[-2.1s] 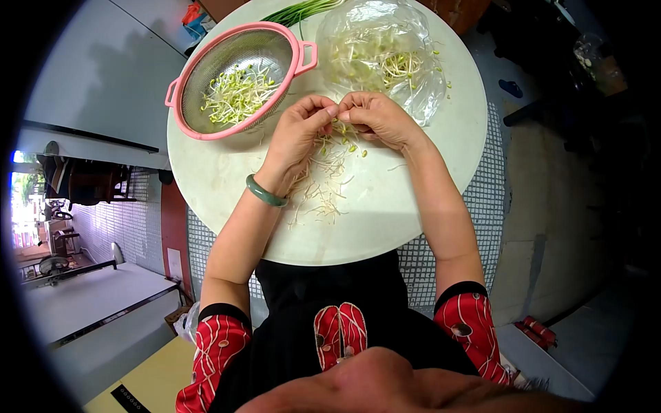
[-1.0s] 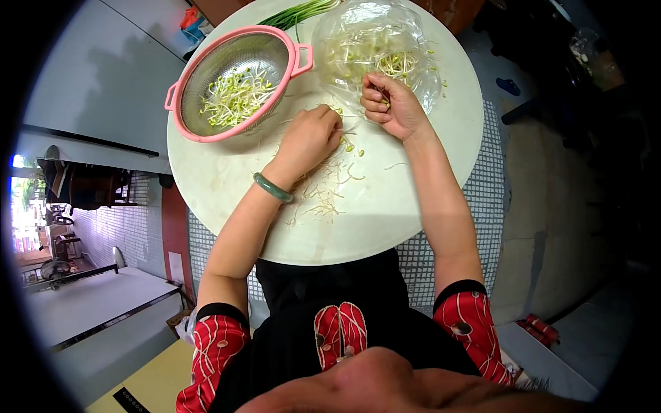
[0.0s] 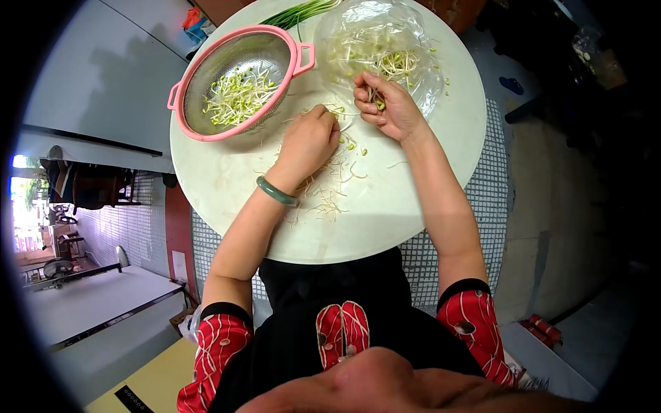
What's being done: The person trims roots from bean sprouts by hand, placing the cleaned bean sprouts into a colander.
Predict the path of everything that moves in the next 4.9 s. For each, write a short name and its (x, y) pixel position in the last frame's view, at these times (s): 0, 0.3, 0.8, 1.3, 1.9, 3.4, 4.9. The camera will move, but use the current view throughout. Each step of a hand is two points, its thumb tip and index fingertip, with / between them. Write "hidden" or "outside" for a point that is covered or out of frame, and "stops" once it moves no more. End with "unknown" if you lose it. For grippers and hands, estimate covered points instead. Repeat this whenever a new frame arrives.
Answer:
small bunch of bean sprouts: (376, 99) (377, 103) (352, 104) (349, 108) (344, 122) (370, 95) (346, 117)
left hand: (337, 132)/(332, 126) (316, 125)/(311, 123) (319, 118)/(316, 108) (324, 117)/(324, 106) (325, 110)/(327, 108) (334, 135)/(333, 141) (317, 119)/(316, 103)
right hand: (368, 73)/(359, 84) (362, 78)/(358, 87) (340, 99)/(338, 105) (338, 103)/(333, 105) (333, 116)/(333, 119) (359, 80)/(356, 89) (335, 116)/(334, 120)

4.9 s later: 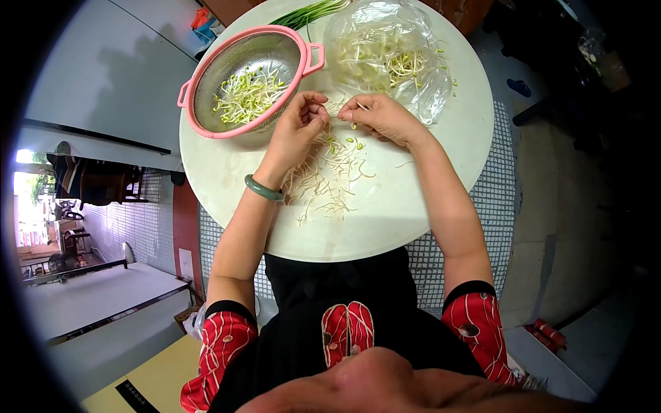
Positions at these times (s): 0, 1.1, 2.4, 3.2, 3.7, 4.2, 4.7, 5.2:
small bunch of bean sprouts: (355, 117) (378, 100) (355, 109) (358, 110) (351, 113) (348, 122) (351, 127) hidden
left hand: (326, 118)/(325, 102) (329, 121)/(327, 116) (341, 114)/(337, 111) (335, 116)/(333, 116) (324, 118)/(324, 105) (328, 120)/(326, 116) (333, 127)/(331, 123) (332, 132)/(331, 128)
right hand: (344, 115)/(343, 119) (362, 86)/(365, 91) (346, 97)/(346, 103) (347, 96)/(352, 105) (344, 108)/(348, 113) (342, 117)/(341, 127) (345, 122)/(341, 134) (356, 102)/(354, 112)

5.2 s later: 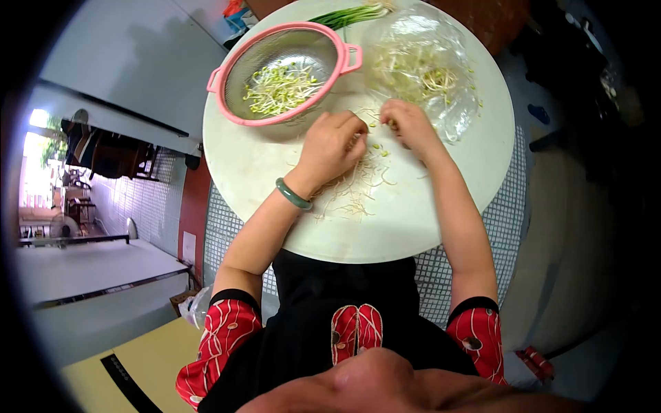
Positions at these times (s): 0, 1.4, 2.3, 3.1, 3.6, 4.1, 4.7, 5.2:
single bean sprout: hidden hidden (377, 121) (308, 88) (304, 91) stops
left hand: (362, 138)/(361, 134) (348, 139)/(348, 133) (338, 116)/(345, 117) (273, 99)/(266, 85) (329, 158)/(329, 144) (323, 152)/(320, 140) (319, 138)/(317, 125) (337, 168)/(333, 154)
right hand: (387, 112)/(385, 121) (265, 68)/(270, 65) (344, 117)/(350, 116) (339, 139)/(349, 141) (302, 55)/(309, 51) (299, 68)/(300, 62) (296, 59)/(305, 57) (313, 80)/(329, 87)

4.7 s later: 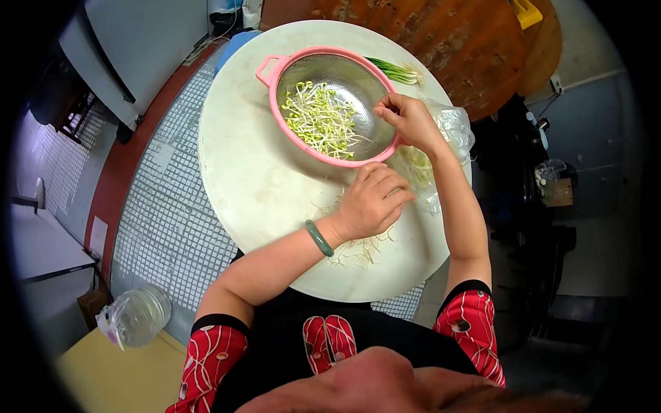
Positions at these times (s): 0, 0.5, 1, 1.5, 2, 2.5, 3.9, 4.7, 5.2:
small bunch of bean sprouts: hidden hidden hidden hidden hidden hidden (415, 208) (399, 201) (417, 195)
left hand: (399, 203)/(410, 196) (407, 231)/(414, 222) (406, 233)/(410, 222) (409, 235)/(411, 227) (396, 231)/(394, 226) (394, 201)/(401, 191) (386, 190)/(385, 187) (387, 197)/(386, 193) (390, 201)/(385, 197)
right hand: (379, 110)/(382, 111) (411, 153)/(412, 162) (347, 138)/(344, 130) (367, 112)/(365, 110) (429, 181)/(427, 179) (406, 187)/(406, 186) (412, 200)/(408, 198) (399, 201)/(399, 200) (419, 188)/(407, 190)

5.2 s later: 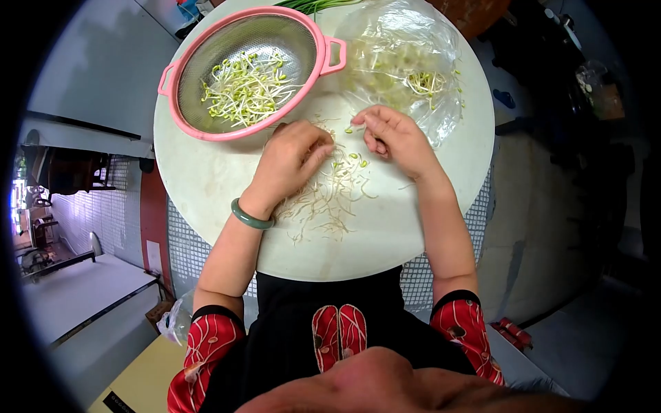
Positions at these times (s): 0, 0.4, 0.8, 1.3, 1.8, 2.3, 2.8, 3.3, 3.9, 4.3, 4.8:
small bunch of bean sprouts: (370, 132) (386, 137) (375, 132) (359, 135) (358, 139) (356, 148) (352, 148) (368, 146) (362, 140) (397, 129) (403, 133)
left hand: (331, 152)/(323, 148) (336, 174)/(328, 165) (324, 148)/(320, 145) (331, 143)/(332, 124) (331, 148)/(331, 141) (330, 150)/(328, 146) (331, 140)/(327, 139) (341, 147)/(343, 143) (348, 143)/(349, 141) (343, 153)/(348, 146) (365, 160)/(366, 156)
right hand: (367, 121)/(354, 130) (378, 110)/(369, 119) (367, 119)/(365, 127) (341, 135)/(337, 135) (341, 145)/(344, 146) (344, 148)/(342, 151) (344, 141)/(344, 147) (360, 138)/(360, 144) (357, 128)/(354, 131) (396, 110)/(386, 106) (395, 106)/(387, 111)

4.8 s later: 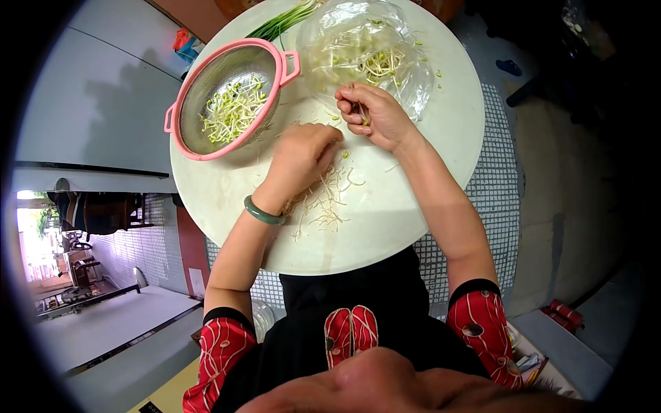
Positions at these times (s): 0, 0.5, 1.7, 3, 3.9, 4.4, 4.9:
small bunch of bean sprouts: (362, 114) (360, 116) (324, 123) (229, 105) hidden hidden hidden
left hand: (336, 149)/(335, 144) (340, 150)/(338, 144) (308, 129)/(312, 124) (232, 102)/(228, 98) (310, 128)/(308, 120) (306, 130)/(305, 126) (298, 131)/(294, 128)
right hand: (345, 91)/(340, 98) (341, 94)/(339, 100) (320, 131)/(327, 122) (339, 119)/(339, 116) (324, 124)/(316, 121) (322, 127)/(316, 124) (324, 117)/(321, 118)

